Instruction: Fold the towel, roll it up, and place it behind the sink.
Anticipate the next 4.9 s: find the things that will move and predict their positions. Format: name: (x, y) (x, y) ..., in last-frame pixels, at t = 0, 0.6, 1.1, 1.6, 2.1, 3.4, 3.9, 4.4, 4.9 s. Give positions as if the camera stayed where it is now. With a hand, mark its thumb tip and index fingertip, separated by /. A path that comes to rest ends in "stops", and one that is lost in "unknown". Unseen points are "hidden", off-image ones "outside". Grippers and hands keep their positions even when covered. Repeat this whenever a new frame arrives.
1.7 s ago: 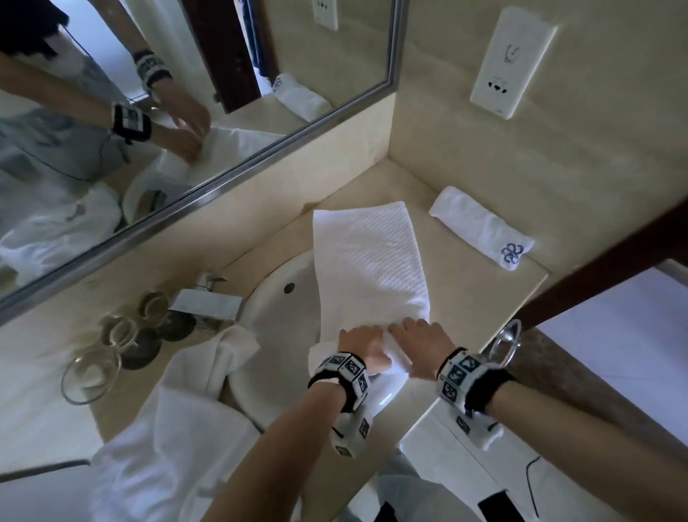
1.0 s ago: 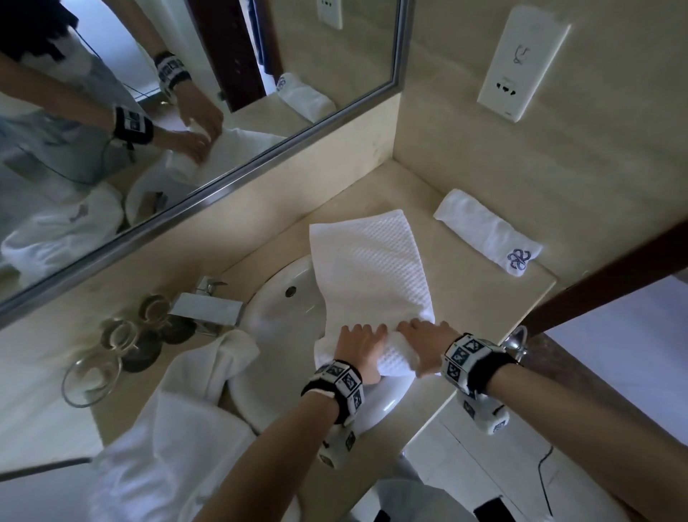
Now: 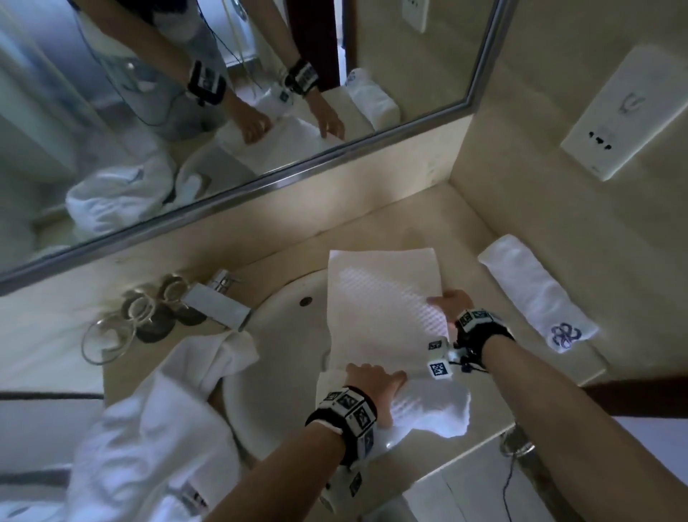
white textured towel: (387, 336) (433, 314) (437, 313) (438, 308) (438, 298) (433, 268) (421, 264) (426, 256) (423, 253)
left hand: (386, 421)/(398, 381) (464, 400)/(453, 356) (468, 395)/(457, 360) (443, 373)/(443, 348) (443, 331)/(439, 315) (453, 280)/(434, 273) (426, 293)/(423, 243) (421, 272)/(414, 231) (397, 275)/(396, 240)
right hand: (428, 302)/(443, 304) (469, 264)/(483, 261) (497, 412)/(473, 358) (481, 367)/(474, 345) (475, 356)/(458, 311) (456, 305)/(447, 261) (441, 259)/(430, 249) (445, 282)/(428, 240) (452, 257)/(432, 228)

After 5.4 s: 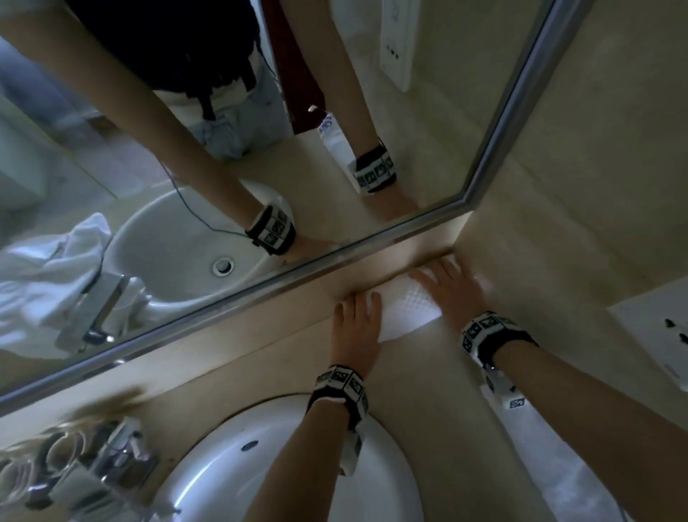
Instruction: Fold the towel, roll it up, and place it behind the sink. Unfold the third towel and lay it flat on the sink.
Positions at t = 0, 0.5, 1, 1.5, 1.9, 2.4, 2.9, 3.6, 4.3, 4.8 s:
left hand: (370, 339)/(373, 306) (382, 350)/(350, 288) (176, 521)/(198, 520) outside outside outside outside outside outside outside
right hand: (443, 316)/(416, 282) (446, 312)/(431, 250) (280, 459)/(277, 432) outside outside outside outside outside (251, 512)/(266, 487) (483, 430)/(460, 382)

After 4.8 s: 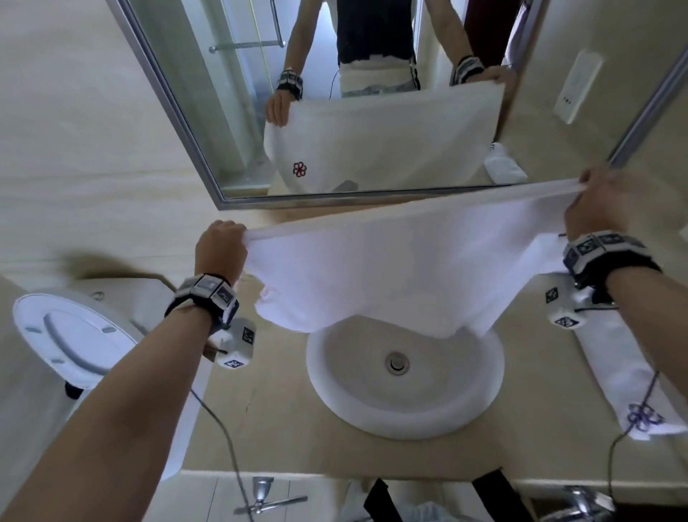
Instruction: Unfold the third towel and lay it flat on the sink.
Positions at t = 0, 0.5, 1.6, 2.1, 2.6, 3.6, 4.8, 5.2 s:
white towel with red flower logo: (403, 264) (421, 342) (397, 374) (360, 354) (358, 359) (403, 351) (389, 359) (387, 356)
left hand: (229, 249)/(238, 246) (260, 366)/(265, 366) (280, 334)/(278, 344) (278, 317)/(278, 324) (281, 318)/(281, 327) (272, 336)/(273, 339) (276, 330)/(272, 344) (279, 332)/(278, 340)
right hand: (592, 196)/(586, 180) (596, 344)/(594, 348) (520, 299)/(508, 293) (416, 306)/(418, 311) (395, 335)/(400, 333) (575, 328)/(576, 331) (490, 301)/(498, 308) (499, 339)/(515, 349)

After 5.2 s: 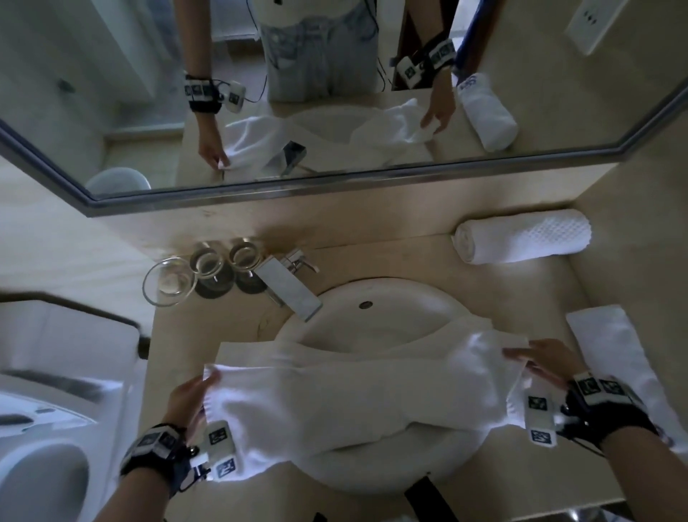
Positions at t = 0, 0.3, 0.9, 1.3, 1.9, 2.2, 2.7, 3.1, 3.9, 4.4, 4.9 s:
white towel with red flower logo: (368, 396) (365, 391) (365, 392) (364, 387) (370, 387) (372, 387) (382, 373) (381, 365) (391, 396) (397, 368) (365, 397)
left hand: (224, 374)/(224, 381) (234, 365)/(228, 374) (237, 367)/(227, 376) (245, 337)/(245, 340) (248, 340)/(240, 351) (237, 344)/(232, 358) (166, 357)/(168, 364) (146, 345)/(144, 333) (142, 382)/(149, 372) (148, 425)/(155, 411) (187, 474)/(189, 485)
right hand: (499, 359)/(515, 367) (484, 310)/(484, 307) (474, 324)/(479, 330) (479, 330)/(489, 330) (475, 327)/(485, 325) (492, 331)/(501, 333) (577, 318)/(585, 319) (589, 318)/(603, 316) (615, 342)/(607, 340) (611, 374)/(608, 369) (586, 395)/(573, 402)

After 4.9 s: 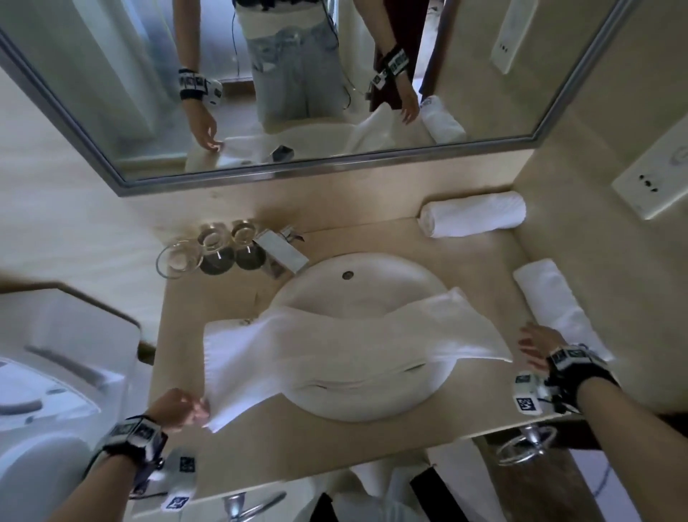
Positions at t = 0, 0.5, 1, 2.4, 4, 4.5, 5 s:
white towel with red flower logo: (349, 347) (349, 340) (374, 335) (376, 342) (352, 345) (359, 348) (377, 357)
left hand: (197, 412)/(199, 417) (243, 382)/(216, 365) (239, 389)/(213, 372) (234, 392)/(218, 375) (231, 410)/(217, 414) (211, 395)/(214, 398) (189, 404)/(184, 411)
right hand: (526, 325)/(519, 335) (454, 292)/(454, 288) (509, 314)/(507, 314) (514, 308)/(525, 295) (485, 386)/(493, 359) (496, 377)/(498, 380) (553, 358)/(554, 349)

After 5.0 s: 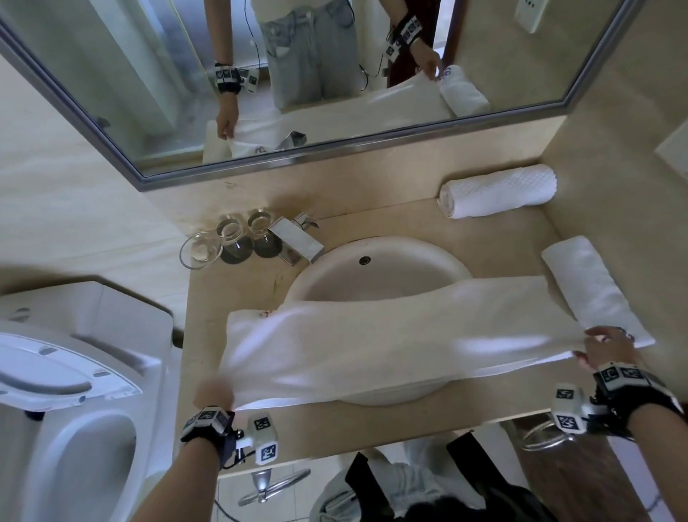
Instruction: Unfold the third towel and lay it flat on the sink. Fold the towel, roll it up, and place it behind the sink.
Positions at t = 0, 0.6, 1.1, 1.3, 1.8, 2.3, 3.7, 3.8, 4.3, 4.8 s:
white towel with red flower logo: (396, 342) (404, 344) (404, 353) (406, 351) (413, 353) (427, 346) (431, 325) (426, 327) (417, 334) (422, 349)
left hand: (216, 386)/(212, 393) (241, 391)/(228, 392) (243, 402)/(234, 401) (237, 385)/(210, 371) (270, 327)/(272, 320) (306, 355)/(298, 353) (332, 361)/(322, 358) (332, 368)/(323, 361) (321, 393)/(322, 389) (322, 406)/(324, 387)
right hand: (585, 341)/(587, 333) (591, 366)/(598, 377) (586, 381)/(606, 372) (580, 353)/(598, 365) (600, 343)/(600, 333) (610, 275)/(591, 270) (475, 361)/(472, 366) (462, 371)/(460, 382) (386, 450)/(390, 456) (410, 478)/(418, 468)

